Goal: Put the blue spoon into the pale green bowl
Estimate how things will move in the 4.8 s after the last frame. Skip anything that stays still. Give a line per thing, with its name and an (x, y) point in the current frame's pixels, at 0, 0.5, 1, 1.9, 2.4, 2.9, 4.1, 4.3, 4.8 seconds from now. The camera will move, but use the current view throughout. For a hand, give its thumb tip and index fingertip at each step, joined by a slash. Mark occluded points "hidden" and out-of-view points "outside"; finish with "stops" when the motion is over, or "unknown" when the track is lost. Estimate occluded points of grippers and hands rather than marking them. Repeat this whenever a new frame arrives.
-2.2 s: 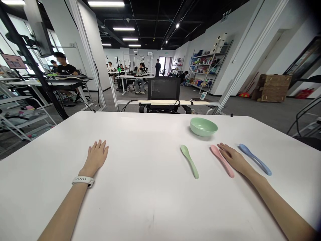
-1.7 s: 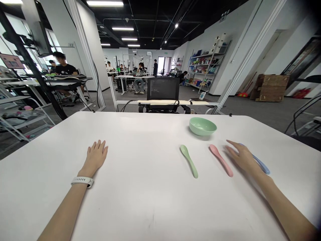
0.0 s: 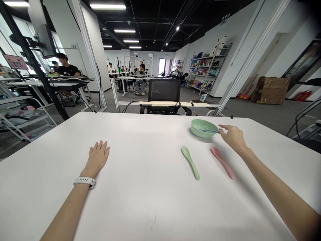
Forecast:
blue plastic spoon: (210, 131) (210, 131) (210, 131) (207, 126) (199, 150) (207, 151) (248, 150) (212, 149) (188, 157)
green plastic spoon: (191, 162) (191, 162) (191, 162) (191, 162) (191, 162) (203, 155) (246, 152) (260, 160) (260, 160)
right hand: (220, 128)/(217, 127) (229, 154)/(221, 150) (231, 146)/(225, 141) (210, 126)/(208, 126) (191, 151)/(199, 157) (204, 153)/(209, 159) (243, 149)/(243, 149) (211, 148)/(212, 152) (189, 157)/(189, 163)

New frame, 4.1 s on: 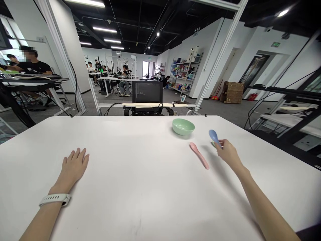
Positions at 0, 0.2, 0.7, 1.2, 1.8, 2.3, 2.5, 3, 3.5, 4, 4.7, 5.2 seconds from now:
blue plastic spoon: (219, 143) (192, 145) (172, 155) stops
green plastic spoon: (215, 145) (221, 150) (221, 150) (221, 150) (221, 150) (221, 150) (220, 149) (221, 149) (221, 150) (221, 150) (221, 152) (221, 152)
right hand: (214, 143)/(215, 142) (190, 145)/(191, 148) (172, 155)/(172, 160) (172, 155)/(171, 158) (169, 155)/(171, 159) (214, 140)/(217, 141) (217, 145)/(221, 148) (217, 145)/(220, 151) (217, 145)/(220, 151) (217, 145)/(220, 151) (216, 141)/(216, 139) (200, 146)/(195, 144)

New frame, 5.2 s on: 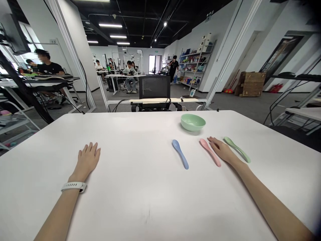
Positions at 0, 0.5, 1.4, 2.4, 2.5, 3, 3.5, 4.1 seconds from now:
blue plastic spoon: (181, 154) (181, 154) (190, 137) (197, 125) (197, 125) (197, 125) (197, 125) (196, 119)
right hand: (211, 143)/(205, 140) (212, 141)/(207, 139) (189, 138)/(186, 132) (211, 124)/(207, 121) (215, 131)/(209, 127) (212, 144)/(206, 142) (205, 121)/(202, 121) (196, 120)/(196, 121)

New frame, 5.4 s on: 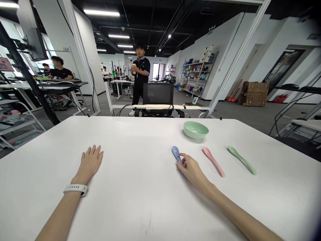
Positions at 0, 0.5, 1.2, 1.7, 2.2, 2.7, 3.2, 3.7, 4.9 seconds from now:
green plastic spoon: (242, 160) (242, 160) (242, 160) (239, 158) (237, 157) (211, 158) stops
pink plastic spoon: (214, 161) (214, 161) (214, 161) (233, 150) (240, 155) (211, 156) (228, 149) hidden (243, 157)
right hand: (178, 161)/(176, 156) (178, 161)/(177, 157) (203, 151)/(207, 150) (231, 150)/(232, 152) (238, 156)/(237, 158) (207, 159)/(217, 161) (222, 148)/(226, 152) unknown

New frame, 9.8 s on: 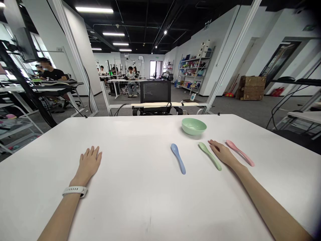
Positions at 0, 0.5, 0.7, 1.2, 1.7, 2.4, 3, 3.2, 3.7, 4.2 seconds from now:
blue plastic spoon: (179, 158) (179, 158) (179, 158) (178, 156) (196, 125) (197, 129) (197, 129) (197, 129) (198, 128) (199, 120)
right hand: (210, 145)/(205, 143) (190, 144)/(189, 140) (177, 154)/(177, 146) (176, 154)/(174, 151) (194, 124)/(195, 125) (211, 131)/(207, 129) (206, 147)/(202, 145) (209, 144)/(204, 141) (195, 125)/(197, 127) (199, 122)/(197, 122)

